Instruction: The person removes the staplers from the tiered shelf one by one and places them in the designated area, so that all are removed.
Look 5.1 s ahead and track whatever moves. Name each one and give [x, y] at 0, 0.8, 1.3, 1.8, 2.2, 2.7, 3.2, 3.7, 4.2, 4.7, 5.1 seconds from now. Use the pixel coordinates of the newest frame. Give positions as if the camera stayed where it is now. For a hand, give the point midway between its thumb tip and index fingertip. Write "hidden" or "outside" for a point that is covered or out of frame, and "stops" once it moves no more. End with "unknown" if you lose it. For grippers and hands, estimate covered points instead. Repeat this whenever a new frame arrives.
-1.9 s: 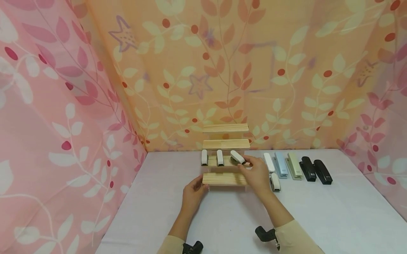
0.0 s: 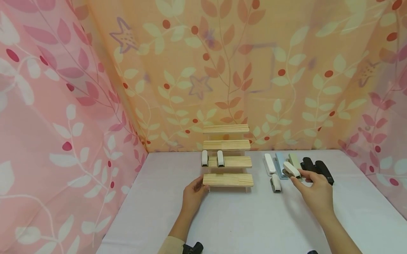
small white stapler: [291, 171] [292, 177] [291, 181] [290, 183] [289, 183] stops
right hand: [296, 175] [296, 181] [293, 185] [293, 190] [292, 191] [292, 193] [291, 192] [290, 182] [276, 170] [257, 163] [244, 162]

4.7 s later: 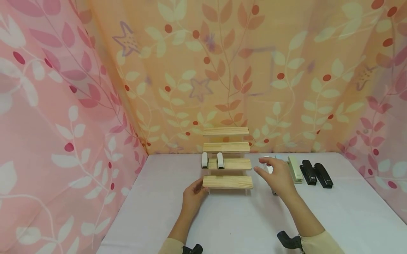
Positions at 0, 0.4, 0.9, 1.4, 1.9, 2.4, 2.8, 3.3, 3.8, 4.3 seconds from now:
right hand: [257, 164] [244, 164] [234, 164] [225, 165] [221, 166] [219, 166] [217, 166] [219, 165] [222, 165] [226, 164]

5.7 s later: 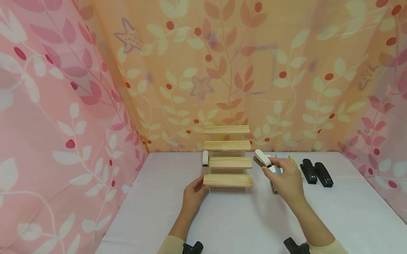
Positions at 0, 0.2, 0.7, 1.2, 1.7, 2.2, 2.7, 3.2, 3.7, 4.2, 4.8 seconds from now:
small white stapler: [263, 159] [271, 160] [288, 164] [302, 171] [306, 174] [307, 179] [306, 184] [305, 186] stops
right hand: [266, 165] [275, 166] [293, 171] [306, 177] [310, 180] [311, 185] [310, 188] [308, 191] [308, 195] stops

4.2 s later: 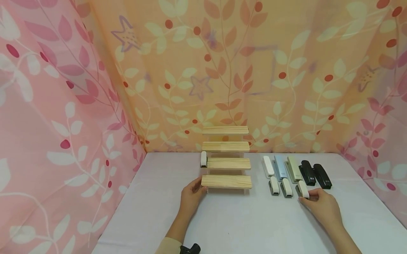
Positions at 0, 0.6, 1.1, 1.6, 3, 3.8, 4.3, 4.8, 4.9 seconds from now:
right hand: [306, 199] [305, 196] [300, 186] [279, 174] [210, 159] [201, 163] [200, 163] [202, 164] [204, 163]

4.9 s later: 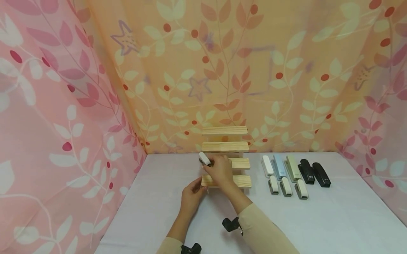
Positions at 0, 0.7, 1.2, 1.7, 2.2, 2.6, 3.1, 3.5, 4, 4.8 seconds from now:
small white stapler: [205, 159] [211, 159] [224, 159] [244, 159] [268, 160] [289, 165] [308, 172] [317, 177] [321, 184] [320, 189]
right hand: [204, 164] [212, 163] [227, 162] [248, 162] [274, 165] [296, 170] [314, 177] [323, 183] [326, 191] [325, 194]

